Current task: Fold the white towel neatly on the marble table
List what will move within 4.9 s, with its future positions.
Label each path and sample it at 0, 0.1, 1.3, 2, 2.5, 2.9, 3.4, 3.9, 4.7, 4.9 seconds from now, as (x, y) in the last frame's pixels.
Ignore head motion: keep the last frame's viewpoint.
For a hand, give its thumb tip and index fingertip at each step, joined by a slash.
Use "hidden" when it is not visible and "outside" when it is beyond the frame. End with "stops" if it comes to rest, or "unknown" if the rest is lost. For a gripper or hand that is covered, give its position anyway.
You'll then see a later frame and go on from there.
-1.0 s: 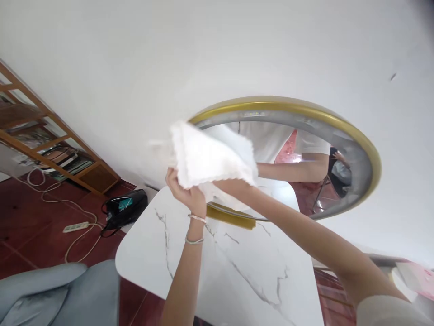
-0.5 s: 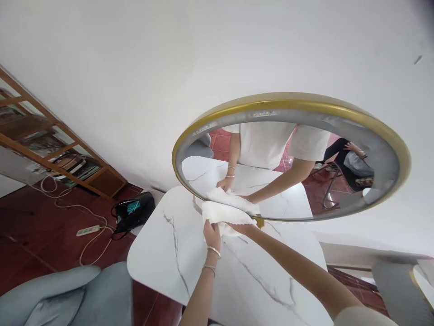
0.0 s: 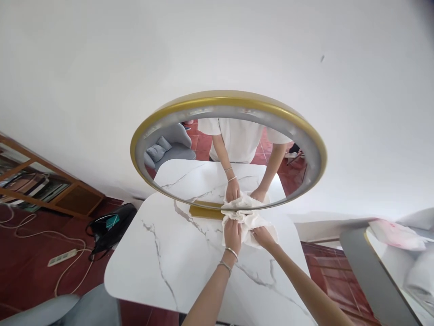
white towel: (247, 226) (248, 228) (250, 245) (252, 248) (263, 256) (286, 262) (299, 262) outside (254, 261) (257, 257)
left hand: (238, 224)/(242, 222) (238, 226)/(242, 220) (233, 241)/(241, 225) (236, 242)/(244, 222) (251, 235)/(250, 228) (245, 249)/(240, 246) (244, 236)/(235, 240) (248, 287)/(245, 290) (244, 226)/(244, 214) (248, 223)/(248, 211)
right hand: (253, 230)/(247, 229) (253, 234)/(244, 227) (258, 237)/(252, 229) (268, 234)/(264, 231) (284, 234)/(282, 235) (322, 239)/(319, 238) (357, 245)/(351, 243) outside (264, 238)/(264, 225) (267, 235)/(267, 223)

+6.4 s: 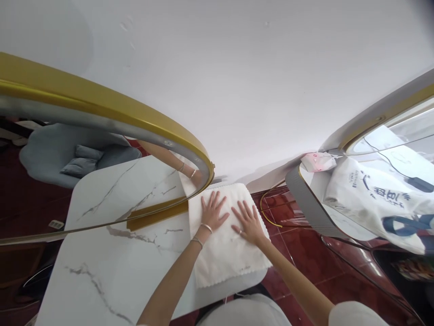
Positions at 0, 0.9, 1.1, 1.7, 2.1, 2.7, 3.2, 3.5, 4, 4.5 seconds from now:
white towel: (227, 235) (221, 217) (221, 216) (228, 257) (227, 257) (211, 256) (199, 250) (192, 251) (151, 269) (195, 266)
left hand: (228, 213)/(226, 198) (212, 193)/(211, 183) (222, 205)/(218, 193) (237, 295)/(232, 269) (205, 226)/(196, 219) (198, 220)/(195, 208) (170, 222)/(178, 217) (180, 229)/(172, 216) (135, 246)/(128, 233) (180, 243)/(177, 228)
right hand: (232, 224)/(232, 207) (227, 206)/(224, 194) (230, 207)/(230, 194) (240, 258)/(239, 241) (238, 225)/(243, 215) (211, 227)/(211, 212) (210, 222)/(205, 214) (190, 225)/(190, 211) (140, 252)/(140, 231) (192, 306)/(188, 276)

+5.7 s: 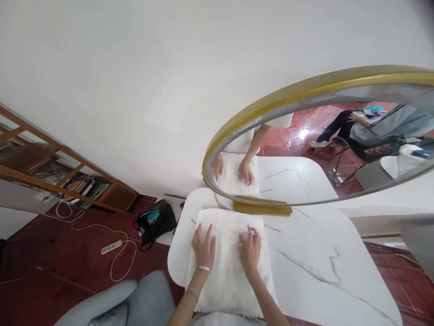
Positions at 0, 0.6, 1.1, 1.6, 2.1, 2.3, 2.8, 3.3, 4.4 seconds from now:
white towel: (228, 260) (217, 230) (212, 221) (203, 259) (231, 272) (240, 272) (205, 252) (209, 220) (239, 264)
left hand: (211, 238)/(210, 226) (220, 211)/(220, 199) (207, 198)/(207, 191) (191, 249)/(186, 234) (232, 264)/(231, 241) (240, 266)/(240, 243) (201, 229)/(201, 215) (206, 204)/(205, 193) (224, 219)/(226, 216)
right hand: (241, 237)/(248, 226) (228, 216)/(233, 209) (212, 197)/(220, 191) (197, 244)/(192, 230) (238, 261)/(235, 244) (240, 274)/(246, 256) (207, 243)/(204, 229) (210, 211)/(211, 199) (263, 230)/(259, 226)

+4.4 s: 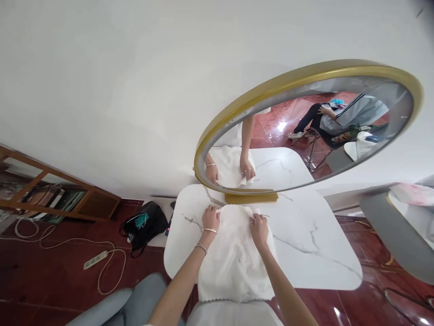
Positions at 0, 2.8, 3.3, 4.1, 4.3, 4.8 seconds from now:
white towel: (235, 252) (222, 156) (241, 199) (264, 114) (238, 159) (246, 196)
left hand: (218, 212)/(219, 210) (200, 166)/(181, 159) unknown
right hand: (254, 218)/(250, 214) (220, 155)/(210, 159) (227, 203)/(224, 206) (254, 134)/(258, 131) (238, 158)/(234, 162) (239, 193)/(237, 189)

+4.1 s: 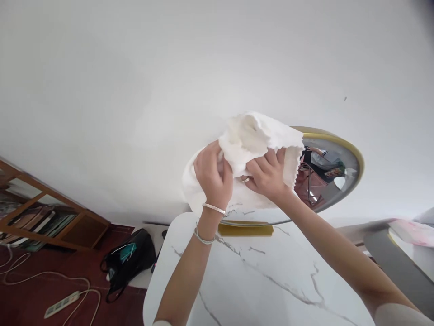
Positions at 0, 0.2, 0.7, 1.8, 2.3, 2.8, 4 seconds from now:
white towel: (244, 158) (227, 192) (239, 228) (248, 231) (220, 206) (260, 150) (257, 230)
left hand: (225, 158)/(227, 144) (203, 187)/(196, 178) (224, 224)/(222, 221) (233, 230)/(227, 228) unknown
right hand: (238, 173)/(243, 169) (228, 191)/(225, 194) (232, 225)/(230, 220) unknown

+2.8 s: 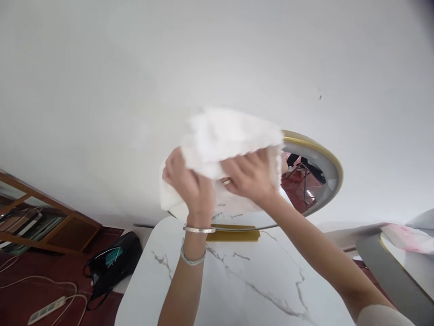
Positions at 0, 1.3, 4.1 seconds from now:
white towel: (227, 154) (240, 236) hidden
left hand: (210, 152)/(210, 140) (228, 240)/(225, 232) unknown
right hand: (224, 171)/(220, 164) (235, 234)/(240, 225) unknown

